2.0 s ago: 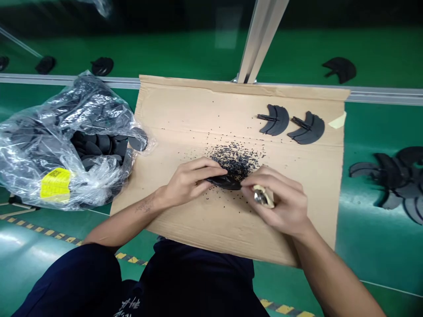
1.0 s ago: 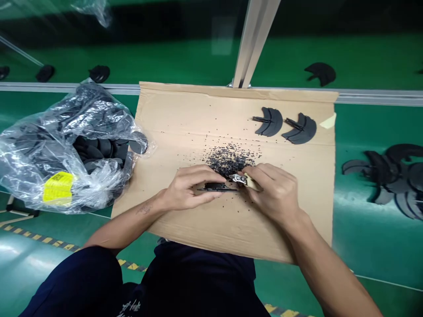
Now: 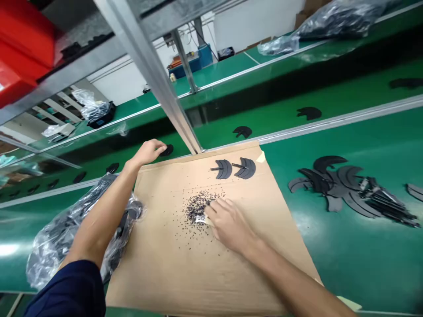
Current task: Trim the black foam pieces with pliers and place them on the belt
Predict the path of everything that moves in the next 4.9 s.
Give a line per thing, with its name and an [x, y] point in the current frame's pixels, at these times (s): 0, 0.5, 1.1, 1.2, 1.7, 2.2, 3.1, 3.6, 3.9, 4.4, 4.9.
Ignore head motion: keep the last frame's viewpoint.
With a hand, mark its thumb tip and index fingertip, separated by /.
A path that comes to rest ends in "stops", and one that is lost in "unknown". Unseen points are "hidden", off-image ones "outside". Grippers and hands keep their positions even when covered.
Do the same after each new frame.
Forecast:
cream-handled cutting pliers: [204, 219] [204, 225] [208, 220] [206, 221] [207, 208] [212, 202] [208, 209] [207, 212] [209, 213] [206, 224] [206, 228]
round black foam assembly: [166, 151] [155, 152] stops
black crescent piece with stem: [243, 131] [243, 134] [196, 210] [193, 209] [202, 204] [205, 206] [202, 215] [199, 216] [196, 218] [193, 221] [190, 227]
black oval disc: [135, 210] hidden hidden hidden [133, 202] [122, 207] [191, 210] [191, 213] [191, 217] [188, 221] [186, 228]
left hand: [169, 149]/[169, 150] [237, 137]/[238, 136] [186, 205]/[194, 203] [170, 214]/[179, 209] [130, 207]/[128, 202] [120, 208]/[109, 217] [189, 208]/[189, 196] [189, 210]/[192, 198] [187, 215]/[194, 203] [188, 224]/[189, 205] [184, 226]/[184, 216]
right hand: [212, 217]/[208, 217] [211, 221]/[208, 222] [210, 210]/[199, 205] [204, 214]/[196, 212] [194, 206]/[202, 209] [193, 202]/[209, 208] [188, 212]/[196, 209] [187, 214]/[198, 214] [192, 214]/[197, 210] [196, 221]/[190, 220] [195, 225]/[187, 223]

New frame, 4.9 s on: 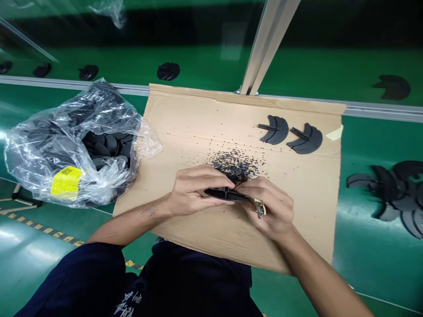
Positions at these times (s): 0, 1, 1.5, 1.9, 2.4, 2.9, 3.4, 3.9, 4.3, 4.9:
cream-handled cutting pliers: [260, 209] [265, 209] [254, 206] [256, 216] [259, 200] [247, 189] [244, 190] [251, 189] [263, 191] [250, 187]
black crescent piece with stem: [229, 195] [230, 195] [223, 202] [216, 211] [229, 189] [228, 188] [228, 191] [228, 183] [230, 181] [235, 191]
black oval disc: [223, 194] [224, 196] [219, 205] [215, 216] [223, 189] [222, 188] [222, 191] [221, 181] [223, 179] [228, 189]
left hand: [233, 198]/[238, 187] [231, 204]/[243, 188] [231, 201]/[229, 199] [229, 210]/[228, 209] [233, 200]/[239, 179] [226, 189]/[240, 180] [228, 195]/[241, 185] [228, 186]/[228, 172] [226, 184]/[224, 172] [219, 183]/[237, 181]
right hand: [240, 197]/[234, 193] [240, 195]/[240, 194] [235, 198]/[233, 200] [233, 202]/[231, 204] [240, 190]/[241, 186] [244, 183]/[239, 179] [248, 185]/[238, 187] [241, 185]/[236, 181] [244, 187]/[241, 184] [249, 182]/[243, 177]

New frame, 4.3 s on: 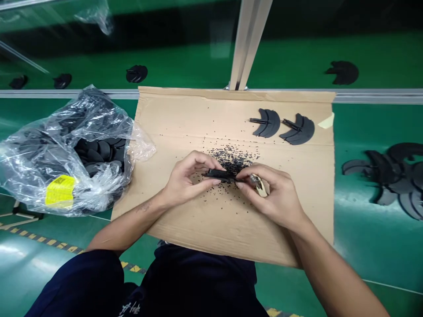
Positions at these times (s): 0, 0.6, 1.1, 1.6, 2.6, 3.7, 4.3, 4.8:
cream-handled cutting pliers: [258, 184] [246, 181] [244, 185] [242, 188] [242, 177] [263, 179] [271, 173] [267, 176]
black crescent piece with stem: [220, 175] [226, 184] [229, 190] [230, 190] [209, 66] [166, 65] stops
black oval disc: [217, 175] [223, 184] [225, 190] [225, 189] hidden hidden hidden hidden
black crescent piece with stem: [268, 122] [268, 122] [268, 122] [268, 122] [268, 122] [236, 165] [238, 179] [237, 186]
black oval disc: hidden hidden hidden hidden hidden [102, 146] [227, 163] [218, 160]
left hand: [220, 180]/[217, 167] [214, 180]/[231, 176] [216, 184]/[234, 181] [218, 187]/[234, 181] [218, 81]/[215, 86] [94, 147]/[98, 152] [218, 158]/[212, 155] [218, 151]/[218, 141]
right hand: [239, 181]/[236, 179] [245, 176]/[238, 172] [244, 175]/[240, 173] [243, 180]/[234, 182] [251, 178]/[247, 178] [243, 175]/[243, 172] [247, 168]/[253, 173] [244, 171]/[245, 175]

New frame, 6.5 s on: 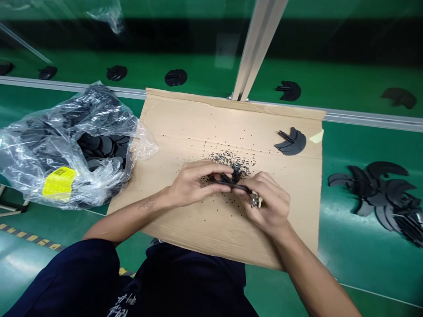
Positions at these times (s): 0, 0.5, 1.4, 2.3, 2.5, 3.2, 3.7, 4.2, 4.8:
cream-handled cutting pliers: [255, 200] [255, 205] [261, 200] [263, 204] [265, 191] [274, 190] [274, 185] [266, 183] [267, 186]
black crescent piece with stem: [230, 184] [227, 192] [230, 190] [225, 190] [227, 194] hidden hidden hidden hidden
black oval disc: [223, 182] [221, 191] [225, 191] [223, 190] [233, 194] [246, 186] [244, 181] [241, 190] [242, 194]
black crescent piece with stem: [290, 91] [290, 91] [290, 91] [290, 91] [290, 91] [290, 91] [290, 91] [263, 87] [240, 106]
left hand: [230, 188]/[237, 171] [232, 196]/[239, 183] [215, 179]/[237, 183] [224, 192]/[237, 192] [231, 210]/[239, 190] unknown
right hand: [235, 187]/[233, 184] [237, 194]/[232, 189] [233, 193]/[234, 191] [236, 194]/[237, 195] [241, 186]/[242, 190] [258, 175]/[253, 175] [257, 173]/[252, 173] [252, 183]/[250, 177] [252, 188]/[250, 184]

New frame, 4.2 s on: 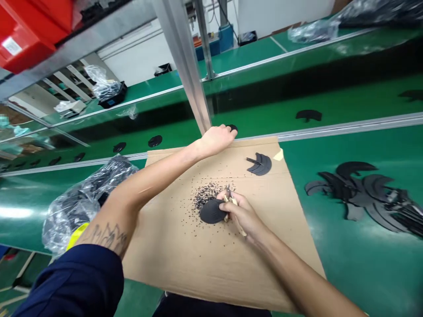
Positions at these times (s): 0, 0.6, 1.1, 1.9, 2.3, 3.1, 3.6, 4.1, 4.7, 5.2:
cream-handled cutting pliers: [231, 202] [230, 203] [216, 212] [214, 216] [214, 213] [212, 215] [211, 217] [211, 219] [212, 226] [212, 220]
black oval disc: [213, 211] [211, 214] [192, 207] [191, 215] [192, 213] [190, 213] [193, 215] [195, 216] [194, 215] [186, 224]
black crescent piece with stem: [231, 129] [218, 147] [199, 203] [203, 217] [205, 216] [203, 217] [206, 219] [208, 221] [208, 221] [199, 231]
left hand: [222, 137]/[227, 137] [218, 143]/[222, 143] [187, 191]/[198, 194] [200, 216]/[200, 210] [200, 216]/[202, 202] [197, 216]/[199, 206] [198, 218]/[201, 210] [196, 218]/[201, 210] [194, 217]/[198, 206] [181, 215]/[196, 217]
right hand: [219, 203]/[219, 200] [216, 207]/[218, 204] [199, 211]/[200, 212] [201, 214]/[197, 211] [200, 212]/[198, 207] [198, 215]/[199, 213] [197, 217]/[198, 216] [197, 218]/[199, 217] [203, 217]/[197, 216] [196, 221]/[196, 220]

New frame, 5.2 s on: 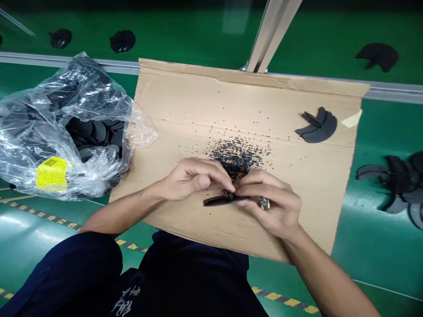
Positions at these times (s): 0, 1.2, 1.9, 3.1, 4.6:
cream-handled cutting pliers: [264, 203] [274, 212] [313, 158] [253, 173] [257, 167]
black oval disc: [220, 200] [223, 206] [229, 204] [220, 167] [221, 167]
black crescent piece with stem: [224, 199] [227, 204] [235, 209] [225, 168] [226, 168]
left hand: [223, 195]/[235, 191] [235, 196]/[241, 197] [239, 207]/[252, 195] [226, 172]/[235, 161] [212, 166]/[230, 159]
right hand: [234, 197]/[233, 195] [238, 196]/[245, 197] [277, 148]/[298, 133] [241, 180]/[245, 154] [257, 168]/[252, 157]

